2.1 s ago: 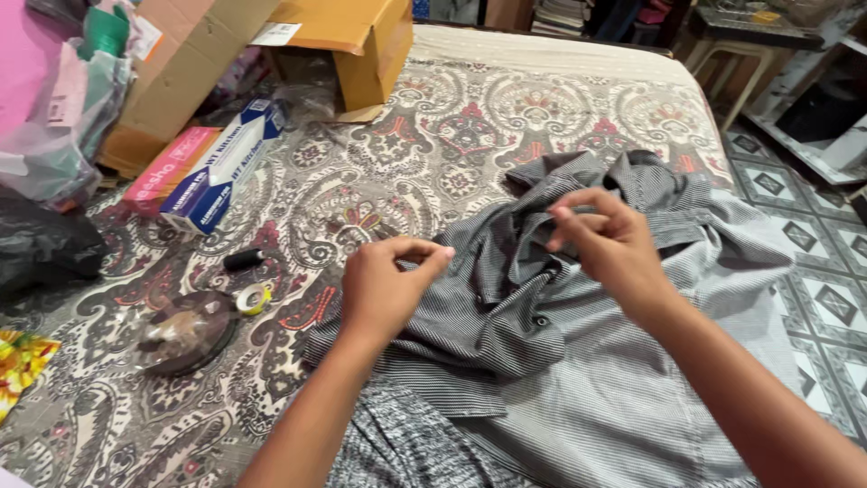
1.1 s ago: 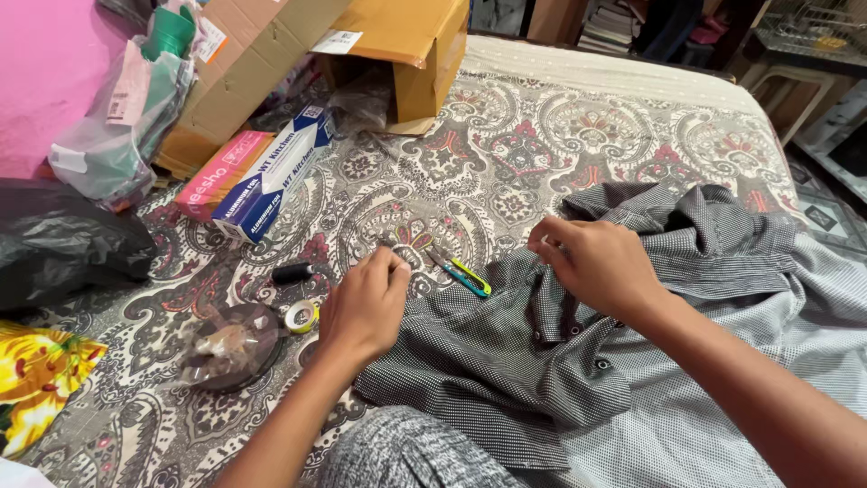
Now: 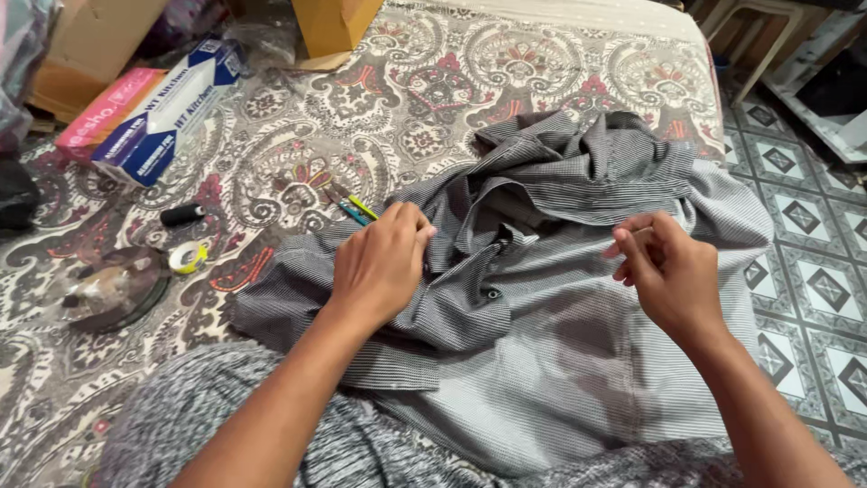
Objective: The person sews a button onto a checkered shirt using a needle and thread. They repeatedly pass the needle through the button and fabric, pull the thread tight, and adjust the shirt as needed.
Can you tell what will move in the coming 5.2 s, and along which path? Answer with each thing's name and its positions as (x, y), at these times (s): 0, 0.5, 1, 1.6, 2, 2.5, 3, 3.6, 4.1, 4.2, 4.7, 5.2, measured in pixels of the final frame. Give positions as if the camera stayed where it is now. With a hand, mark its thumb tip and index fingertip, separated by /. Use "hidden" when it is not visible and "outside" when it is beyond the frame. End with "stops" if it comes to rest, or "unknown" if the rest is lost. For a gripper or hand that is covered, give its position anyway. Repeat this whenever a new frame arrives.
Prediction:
sewing needle with thread: (631, 232) (615, 230) (647, 258) (602, 276) (601, 277) (584, 286) (564, 295) (561, 288) (543, 302) (545, 298) (561, 282) (552, 282)
left hand: (432, 231)/(417, 234) (441, 239)/(424, 253) (438, 263)/(427, 259) (420, 283)/(430, 285) (405, 299)/(424, 289) (447, 320)/(432, 303) (526, 308)/(533, 306) (541, 304)/(533, 288) (513, 302)/(504, 298) (519, 308)/(503, 290) (535, 307)/(527, 294) (540, 298)/(531, 288)
right hand: (621, 232)/(621, 233) (612, 232)/(608, 225) (645, 261)/(646, 258) (594, 282)/(597, 275) (591, 284)/(591, 277) (575, 294)/(576, 288) (561, 293)/(553, 299) (559, 287)/(550, 298) (538, 302)/(536, 313) (540, 297)/(537, 306) (566, 279)/(552, 290) (554, 286)/(546, 293)

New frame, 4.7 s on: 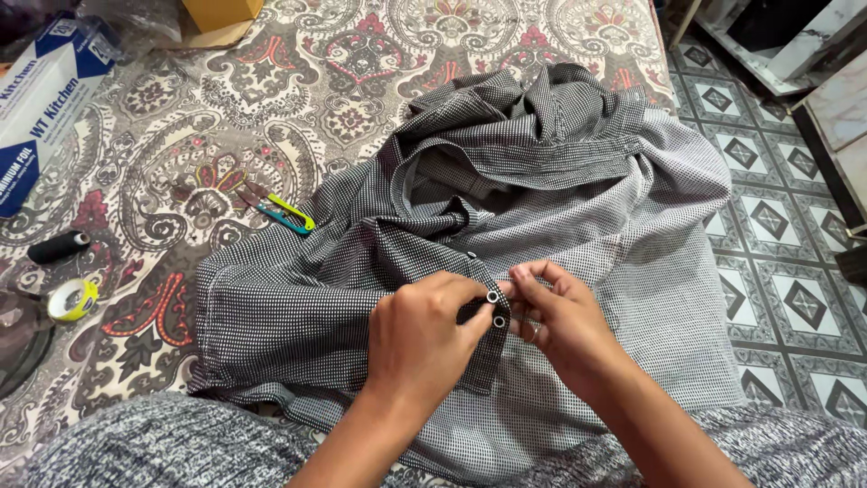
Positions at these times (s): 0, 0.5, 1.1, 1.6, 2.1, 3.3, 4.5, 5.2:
sewing needle with thread: (516, 271) (506, 273) (504, 275) (507, 305) (493, 278) (496, 277) (541, 309) (548, 304)
left hand: (488, 308)/(479, 293) (492, 298)/(482, 287) (486, 276)/(486, 278) (485, 341)/(490, 324) (459, 280)/(458, 253) (454, 281)/(461, 275) (502, 350)/(497, 339) (518, 333)/(516, 317)
right hand: (521, 267)/(507, 280) (508, 278)/(501, 285) (510, 280)/(502, 281) (506, 303)/(505, 310) (502, 276)/(497, 280) (496, 278)/(493, 282) (540, 305)/(534, 317) (555, 302)/(544, 309)

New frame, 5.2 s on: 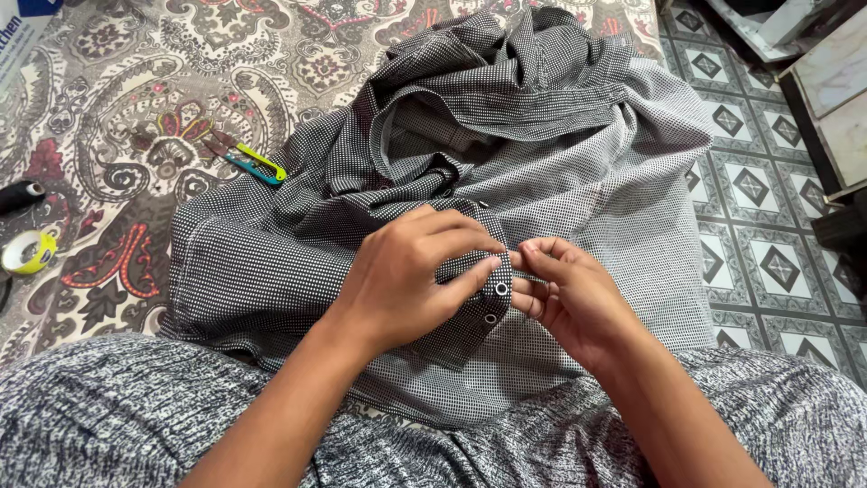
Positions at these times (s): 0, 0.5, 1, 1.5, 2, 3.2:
sewing needle with thread: (526, 247) (526, 246) (522, 250) (538, 254) (542, 247) (542, 224)
left hand: (492, 267)/(491, 251) (497, 279)/(488, 271) (476, 242)/(473, 234) (486, 262)/(479, 242) (496, 272)/(494, 258) (415, 258)/(402, 236)
right hand: (533, 245)/(522, 252) (533, 243)/(524, 251) (527, 248)/(512, 257) (542, 250)/(530, 261) (547, 247)/(535, 253) (541, 227)/(520, 229)

